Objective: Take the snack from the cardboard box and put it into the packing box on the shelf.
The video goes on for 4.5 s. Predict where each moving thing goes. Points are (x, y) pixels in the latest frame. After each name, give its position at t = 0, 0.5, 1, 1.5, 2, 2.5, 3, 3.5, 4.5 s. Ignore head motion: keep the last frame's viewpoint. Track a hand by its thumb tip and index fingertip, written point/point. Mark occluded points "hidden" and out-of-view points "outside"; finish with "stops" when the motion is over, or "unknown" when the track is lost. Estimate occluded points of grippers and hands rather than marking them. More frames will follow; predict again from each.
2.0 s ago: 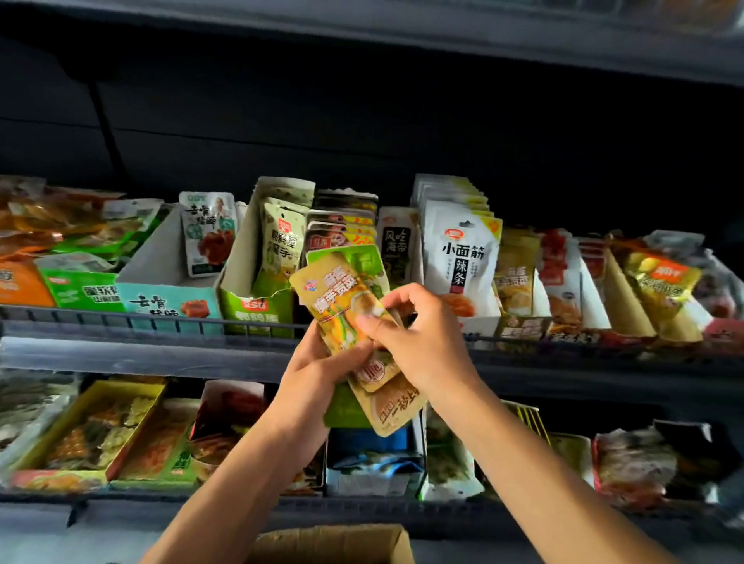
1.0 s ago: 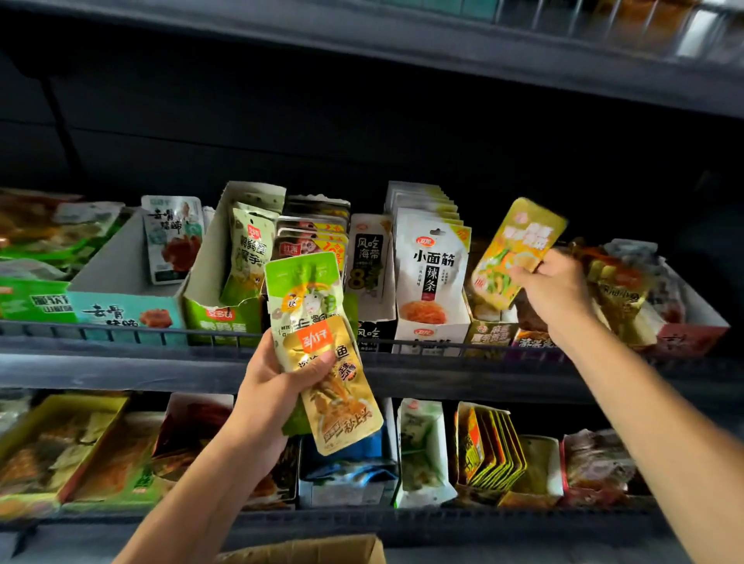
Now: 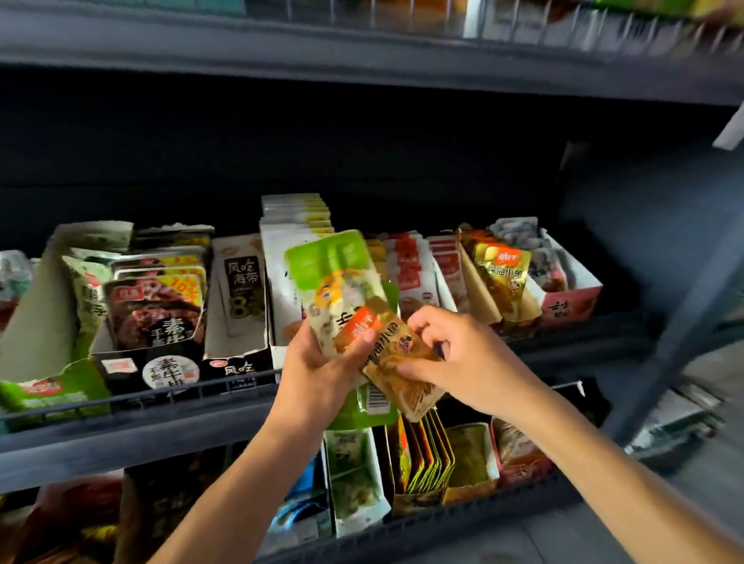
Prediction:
gold fish snack packet: (393, 357) (506, 277) stops
green quail egg snack packets: (341, 308) (370, 318) (384, 345) (323, 366) (254, 372) (189, 386) (157, 413) (121, 365) (114, 318)
left hand: (373, 339)/(367, 317) (374, 333)/(364, 309) (391, 365)/(380, 339) (293, 339)/(319, 330) (230, 369)/(211, 332) (138, 392)/(161, 349) (66, 422)/(84, 373) (17, 421)/(8, 343) (42, 414)/(54, 390)
right hand: (397, 366)/(405, 354) (512, 288)/(518, 291) (402, 306)/(409, 293) (392, 365)/(353, 355) (252, 344)/(259, 318) (213, 326)/(146, 356) (140, 441)/(139, 422) (67, 346)/(78, 333) (108, 300)/(70, 244)

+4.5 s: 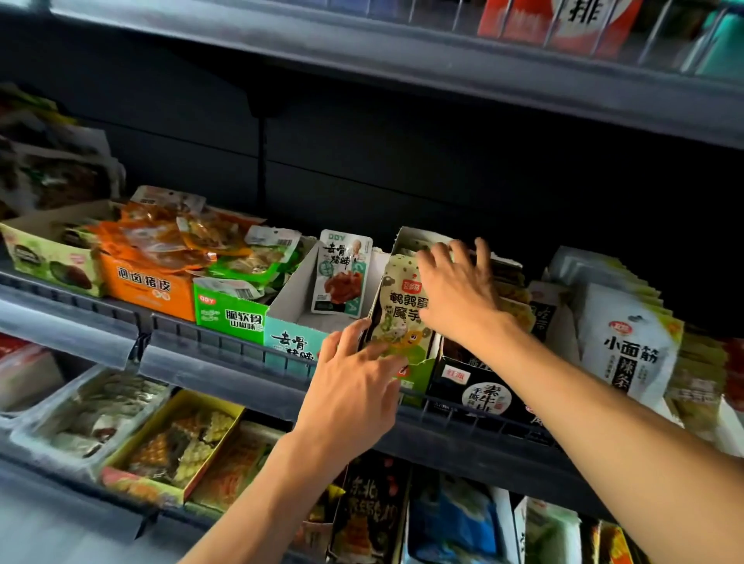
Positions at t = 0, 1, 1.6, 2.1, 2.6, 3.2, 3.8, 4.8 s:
white and red fish snack packet: hidden hidden hidden hidden outside outside (651, 537) outside
gold fish snack packet: hidden hidden hidden hidden outside outside (542, 496) (704, 416)
yellow konjac snack packet: hidden hidden hidden hidden hidden (395, 556) (570, 444) outside
right hand: (432, 304)/(421, 247) outside outside outside outside outside (696, 541)/(700, 526) outside

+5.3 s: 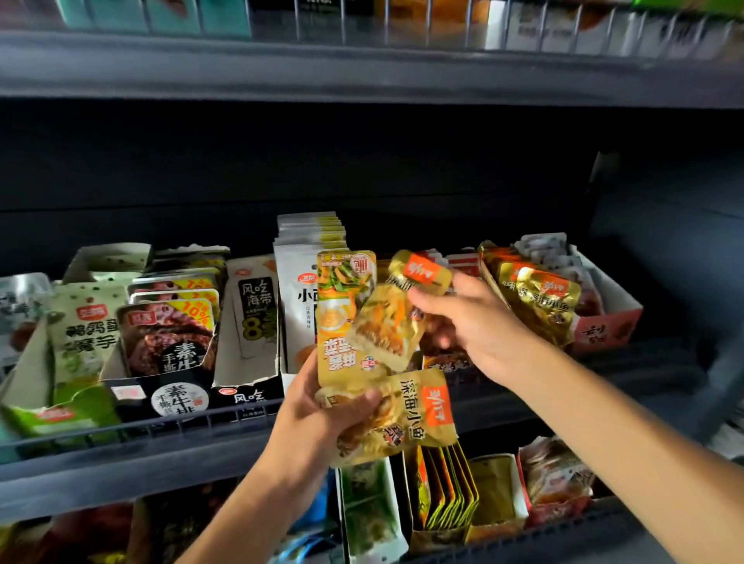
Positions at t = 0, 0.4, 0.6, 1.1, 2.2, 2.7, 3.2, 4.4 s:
gold fish snack packet: (401, 309) (543, 306) (540, 307) (537, 302) stops
gold fish snack packet: (393, 416) (423, 410) (421, 414) (423, 427) (313, 539) outside outside outside
yellow konjac snack packet: (346, 320) (381, 316) (379, 321) (398, 324) outside outside hidden outside
yellow konjac snack packet: hidden hidden hidden hidden (311, 446) outside outside outside
left hand: (382, 405)/(365, 351) (417, 401)/(399, 344) (410, 404)/(393, 346) (425, 416)/(408, 359) (311, 527)/(311, 483) outside outside outside/(211, 541)
right hand: (420, 292)/(422, 284) (554, 308)/(552, 294) (542, 303)/(543, 284) (475, 285)/(490, 259) (372, 459)/(366, 487) outside outside outside

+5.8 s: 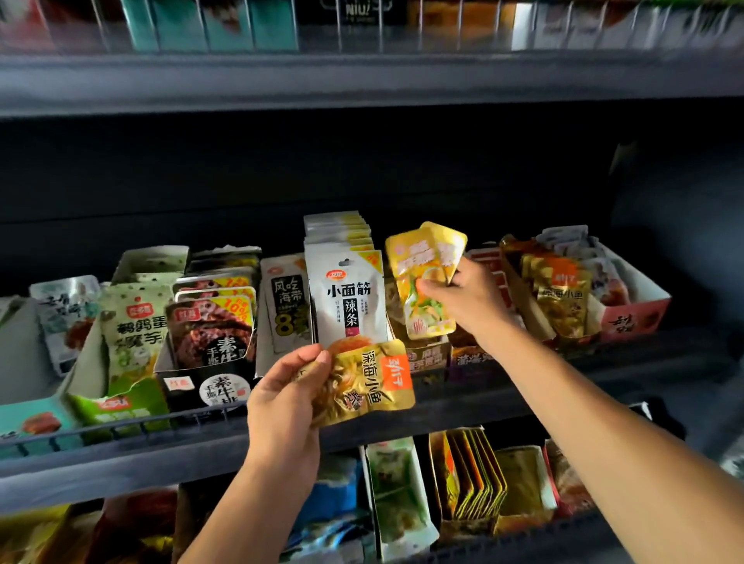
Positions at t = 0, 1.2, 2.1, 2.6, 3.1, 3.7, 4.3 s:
gold fish snack packet: (358, 383) (369, 393) (584, 295) (564, 299) hidden hidden hidden
yellow konjac snack packet: (420, 284) (407, 316) hidden hidden hidden hidden hidden
yellow konjac snack packet: (442, 262) (423, 290) (410, 302) stops
left hand: (332, 359)/(325, 352) (343, 363)/(336, 357) (442, 390)/(444, 334) outside/(304, 526) outside outside outside
right hand: (417, 283)/(421, 269) (425, 317)/(438, 317) (599, 282)/(593, 271) (460, 482)/(443, 468) outside outside outside

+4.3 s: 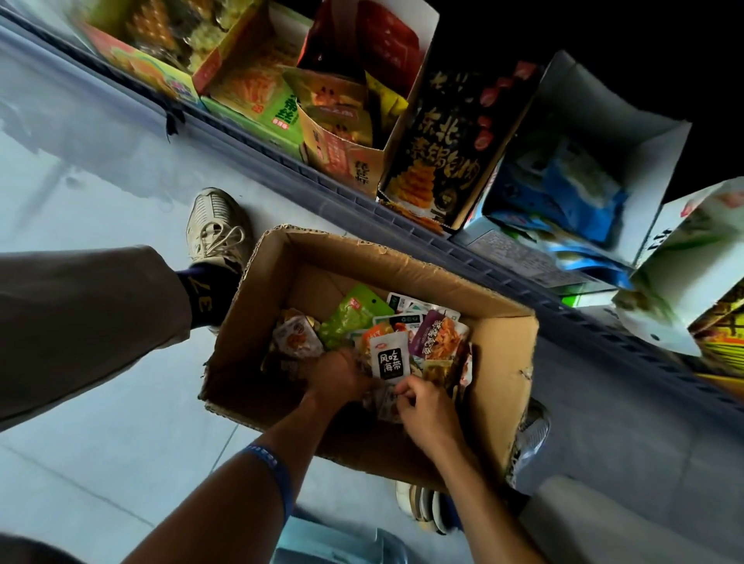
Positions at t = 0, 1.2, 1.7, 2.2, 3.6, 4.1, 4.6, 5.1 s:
white and teal pork snack packet: hidden hidden (354, 375) (368, 368) (627, 314) outside hidden hidden
white and teal pork snack packet: hidden hidden (403, 314) (406, 278) (483, 250) (484, 301) hidden hidden
silver-backed teal snack packet: hidden hidden hidden (397, 391) (375, 371) stops
white and black kelp packet: (391, 365) (409, 371) hidden hidden hidden hidden hidden hidden
left hand: (390, 377)/(366, 353) (378, 339)/(379, 322) (365, 354)/(372, 346) (362, 346)/(368, 330) (469, 336)/(463, 229) (402, 294)/(413, 338) unknown
right hand: (399, 395)/(391, 391) (400, 392)/(391, 388) (408, 388)/(401, 386) (388, 308)/(408, 287) (667, 297)/(631, 297) outside unknown

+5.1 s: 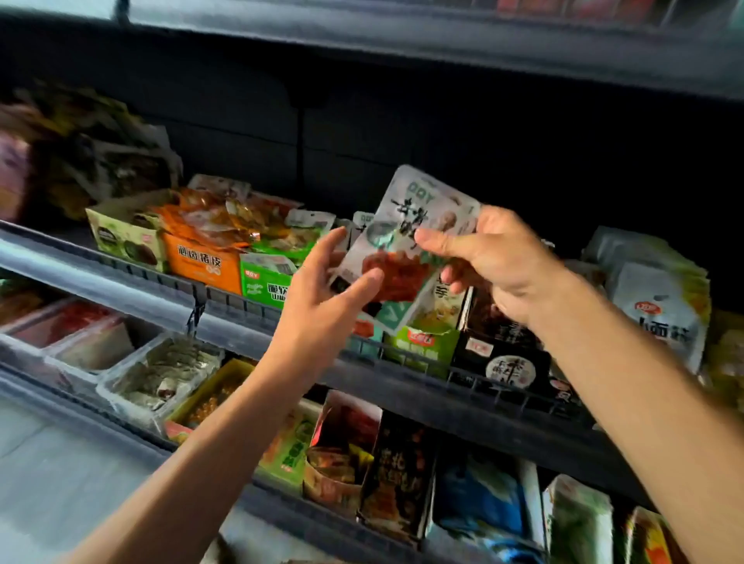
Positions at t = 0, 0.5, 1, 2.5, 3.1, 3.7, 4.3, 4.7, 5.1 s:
white and teal pork snack packet: (416, 242) (371, 249) (374, 247) hidden hidden hidden hidden hidden hidden
white and teal pork snack packet: (401, 250) (368, 261) stops
silver-backed teal snack packet: outside outside outside outside outside outside outside outside (536, 548)
left hand: (372, 279)/(349, 232) (335, 310)/(338, 297) (339, 322)/(338, 285) outside outside outside outside outside outside/(414, 558)
right hand: (412, 230)/(425, 218) (369, 250)/(378, 224) (372, 246)/(392, 206) outside outside outside outside outside outside/(510, 557)

